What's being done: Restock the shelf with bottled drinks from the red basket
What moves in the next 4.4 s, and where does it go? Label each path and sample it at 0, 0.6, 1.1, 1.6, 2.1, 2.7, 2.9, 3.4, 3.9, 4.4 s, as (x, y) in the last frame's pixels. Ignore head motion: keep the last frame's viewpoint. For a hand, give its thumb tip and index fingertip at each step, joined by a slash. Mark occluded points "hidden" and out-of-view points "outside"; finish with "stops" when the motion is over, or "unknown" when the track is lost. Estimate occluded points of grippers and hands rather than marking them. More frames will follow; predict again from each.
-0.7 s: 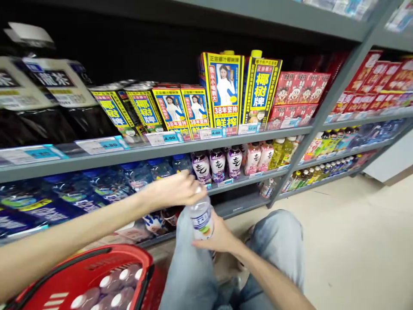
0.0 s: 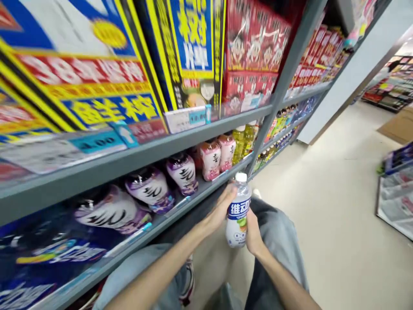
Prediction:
clear drink bottle with white cap and blue-white label: (238, 212) (230, 208) (226, 207) (229, 209) (229, 209) (229, 208) (229, 209) (229, 210) (233, 210) (238, 210)
left hand: (234, 186)/(243, 185) (224, 183)/(235, 189) (219, 182)/(233, 186) (222, 182)/(234, 187) (223, 182)/(234, 187) (227, 181)/(234, 191) (237, 190)/(232, 191) (240, 198)/(231, 194) (238, 196)/(233, 196) (233, 196)/(233, 201)
right hand: (247, 209)/(235, 211) (238, 208)/(234, 211) (236, 205)/(230, 208) (238, 206)/(232, 210) (238, 205)/(232, 210) (239, 205)/(233, 210) (239, 205)/(234, 212) (238, 206)/(234, 212) (241, 201)/(233, 203) (245, 200)/(234, 205)

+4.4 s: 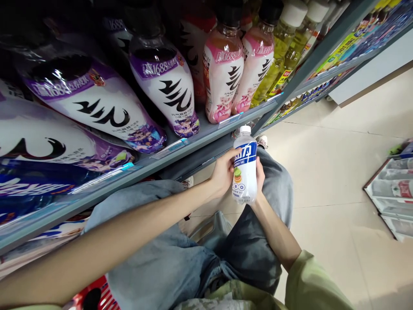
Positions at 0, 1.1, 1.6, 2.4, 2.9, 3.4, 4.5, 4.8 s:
clear drink bottle with white cap and blue-white label: (245, 166) (241, 168) (237, 175) (240, 190) stops
left hand: (244, 149)/(240, 155) (257, 162)/(241, 152) (253, 172)/(240, 158) (233, 156)/(253, 174) (239, 161)/(252, 174) (235, 160)/(252, 171) stops
right hand: (256, 156)/(239, 159) (250, 160)/(239, 161) (245, 171)/(242, 172) (253, 161)/(254, 175) (258, 161)/(258, 175) stops

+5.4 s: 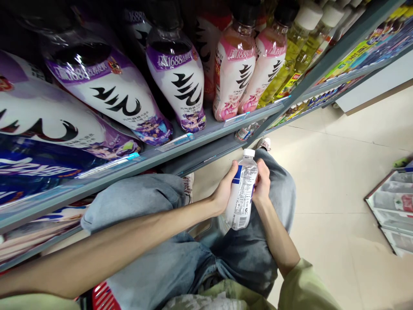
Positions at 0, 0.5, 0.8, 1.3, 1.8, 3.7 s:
clear drink bottle with white cap and blue-white label: (241, 190) (241, 191) (241, 191) (238, 188) (249, 191) (244, 173)
left hand: (236, 159)/(253, 170) (236, 159)/(254, 173) (237, 159)/(253, 173) (235, 159)/(247, 164) (251, 163)/(262, 169) (235, 185)/(236, 174)
right hand: (258, 161)/(259, 175) (258, 161)/(258, 175) (257, 161)/(257, 175) (243, 165)/(243, 162) (267, 175)/(252, 164) (256, 166)/(251, 165)

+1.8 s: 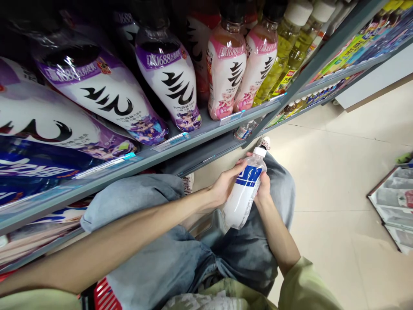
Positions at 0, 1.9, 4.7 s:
clear drink bottle with white cap and blue-white label: (245, 189) (241, 172) hidden
left hand: (247, 160)/(258, 166) (233, 183)/(234, 172) (216, 225)/(222, 217)
right hand: (262, 172)/(248, 162) (252, 164)/(247, 163) unknown

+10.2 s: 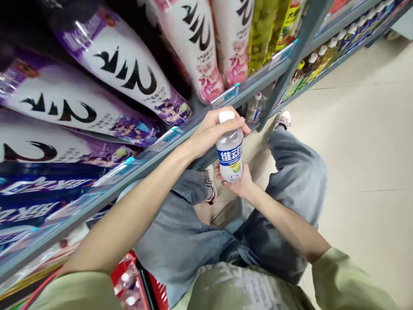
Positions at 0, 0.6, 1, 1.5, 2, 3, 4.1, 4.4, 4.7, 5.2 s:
clear drink bottle with white cap and blue-white label: (230, 150) (232, 160) (230, 152) (235, 152) (236, 153) (229, 153) (231, 158) (229, 163) (235, 171) (232, 169)
left hand: (250, 119)/(241, 128) (252, 138)/(248, 141) (239, 120)/(236, 119) (243, 120)/(240, 121) (246, 127)/(246, 123) (236, 108)/(235, 110) (221, 99)/(223, 116) (233, 110)/(233, 126) (222, 110)/(232, 125) (225, 114)/(233, 126)
right hand: (233, 161)/(221, 164) (230, 164)/(223, 164) (235, 160)/(226, 159) (241, 160)/(233, 158) (240, 160)/(231, 159) (236, 161)/(222, 178) (231, 157)/(219, 172) (231, 170)/(228, 161) (242, 161)/(224, 172) (237, 165)/(226, 174)

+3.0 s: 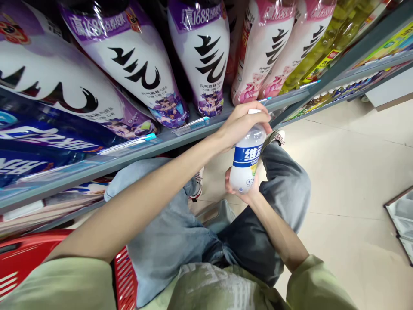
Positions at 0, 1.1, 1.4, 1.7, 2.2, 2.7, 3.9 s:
clear drink bottle with white cap and blue-white label: (248, 155) (250, 160) (245, 164) (248, 172) stops
left hand: (272, 118)/(269, 119) (260, 107)/(256, 121) (267, 118)/(260, 132) (253, 116)/(259, 131) (255, 120)/(259, 132) (256, 123)/(258, 131) (254, 126)/(259, 132)
right hand: (247, 163)/(230, 177) (248, 158)/(230, 170) (245, 171)/(238, 162) (257, 164)/(232, 171) (253, 167)/(234, 173) stops

